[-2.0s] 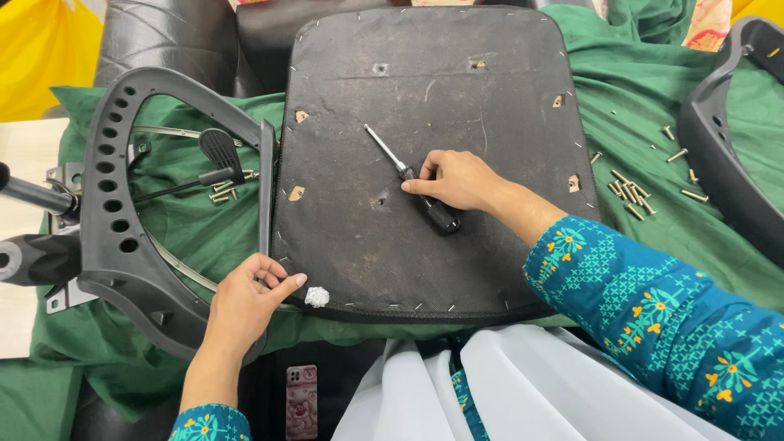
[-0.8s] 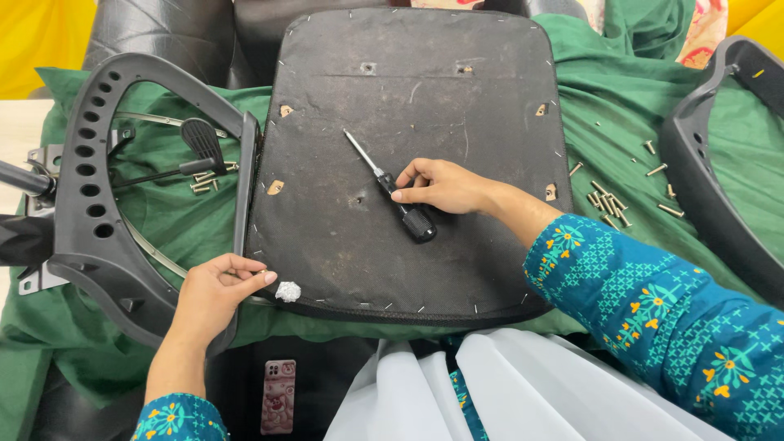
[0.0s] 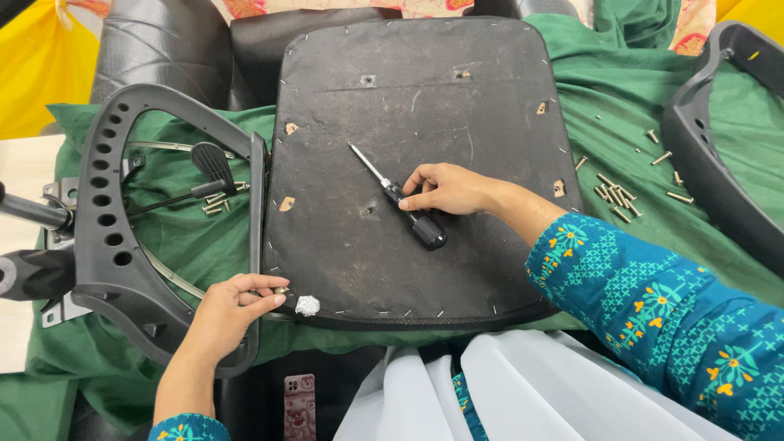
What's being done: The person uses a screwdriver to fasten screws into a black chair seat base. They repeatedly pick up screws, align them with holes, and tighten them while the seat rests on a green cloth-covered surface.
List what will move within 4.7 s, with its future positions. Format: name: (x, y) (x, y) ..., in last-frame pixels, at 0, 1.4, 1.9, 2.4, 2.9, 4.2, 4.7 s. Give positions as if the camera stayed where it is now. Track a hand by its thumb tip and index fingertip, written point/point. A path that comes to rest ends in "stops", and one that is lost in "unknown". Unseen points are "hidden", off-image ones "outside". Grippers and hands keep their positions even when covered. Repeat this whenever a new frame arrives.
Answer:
left hand: (280, 300)/(283, 285) (294, 286)/(265, 310) (281, 288)/(273, 287) (286, 276)/(265, 303) (282, 298)/(279, 286) (276, 296)/(270, 314) (282, 290)/(266, 306)

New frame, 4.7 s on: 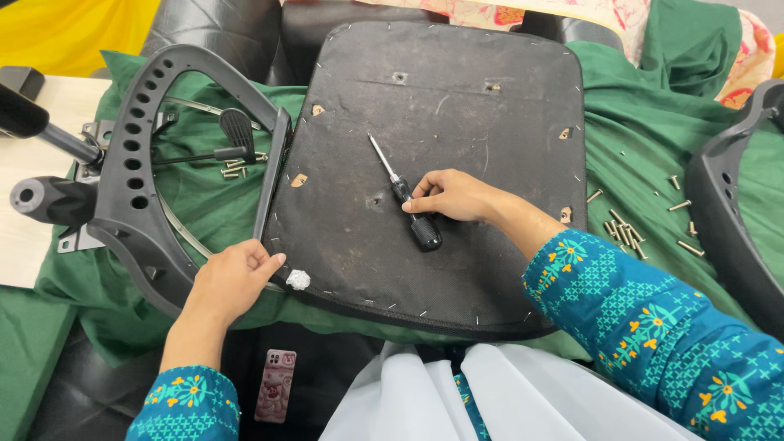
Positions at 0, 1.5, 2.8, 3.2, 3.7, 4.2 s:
left hand: (280, 259)/(263, 271) (284, 258)/(264, 267) (291, 247)/(271, 272) (288, 270)/(278, 264) (291, 255)/(266, 276) (292, 258)/(276, 263)

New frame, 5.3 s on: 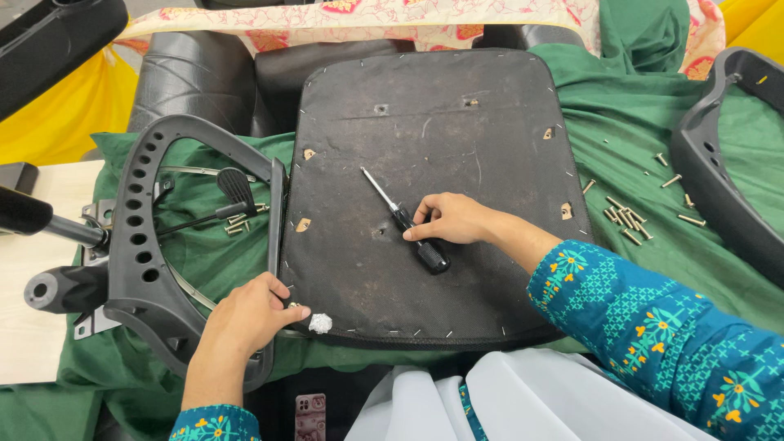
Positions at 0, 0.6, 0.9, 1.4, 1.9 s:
left hand: (300, 302)/(280, 304) (305, 295)/(280, 326) (308, 308)/(283, 299) (299, 311)/(287, 313) (307, 302)/(277, 312)

